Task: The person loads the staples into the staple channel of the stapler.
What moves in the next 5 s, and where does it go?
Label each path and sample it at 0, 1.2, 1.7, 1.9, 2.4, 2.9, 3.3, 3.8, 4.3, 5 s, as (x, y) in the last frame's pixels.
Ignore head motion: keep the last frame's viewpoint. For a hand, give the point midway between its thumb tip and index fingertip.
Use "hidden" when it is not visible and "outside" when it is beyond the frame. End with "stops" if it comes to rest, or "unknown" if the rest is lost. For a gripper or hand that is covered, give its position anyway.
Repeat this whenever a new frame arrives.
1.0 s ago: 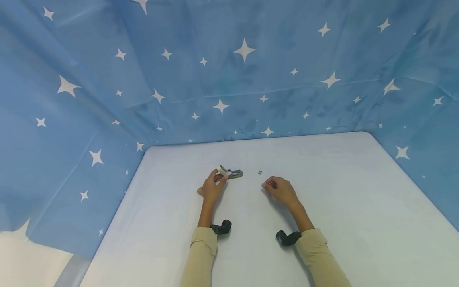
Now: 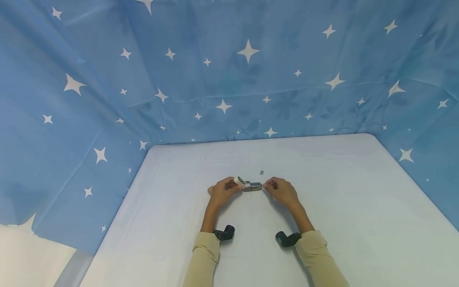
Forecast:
small strip of staples: (262, 172) (262, 172) (262, 171) (261, 172) (262, 175) (261, 177) (262, 178) (262, 179) (262, 180) (257, 181)
right hand: (269, 186) (269, 174) (264, 172) (265, 173) (267, 171) (269, 171) (270, 170) (269, 171) (269, 176) (259, 180)

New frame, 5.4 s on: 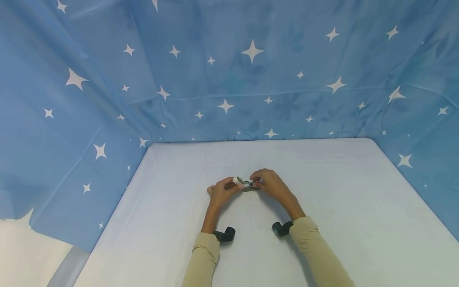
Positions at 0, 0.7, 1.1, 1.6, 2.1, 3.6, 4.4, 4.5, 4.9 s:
left hand: (244, 184) (245, 184) (244, 184) (245, 184) (245, 184) (243, 182) (251, 179) stops

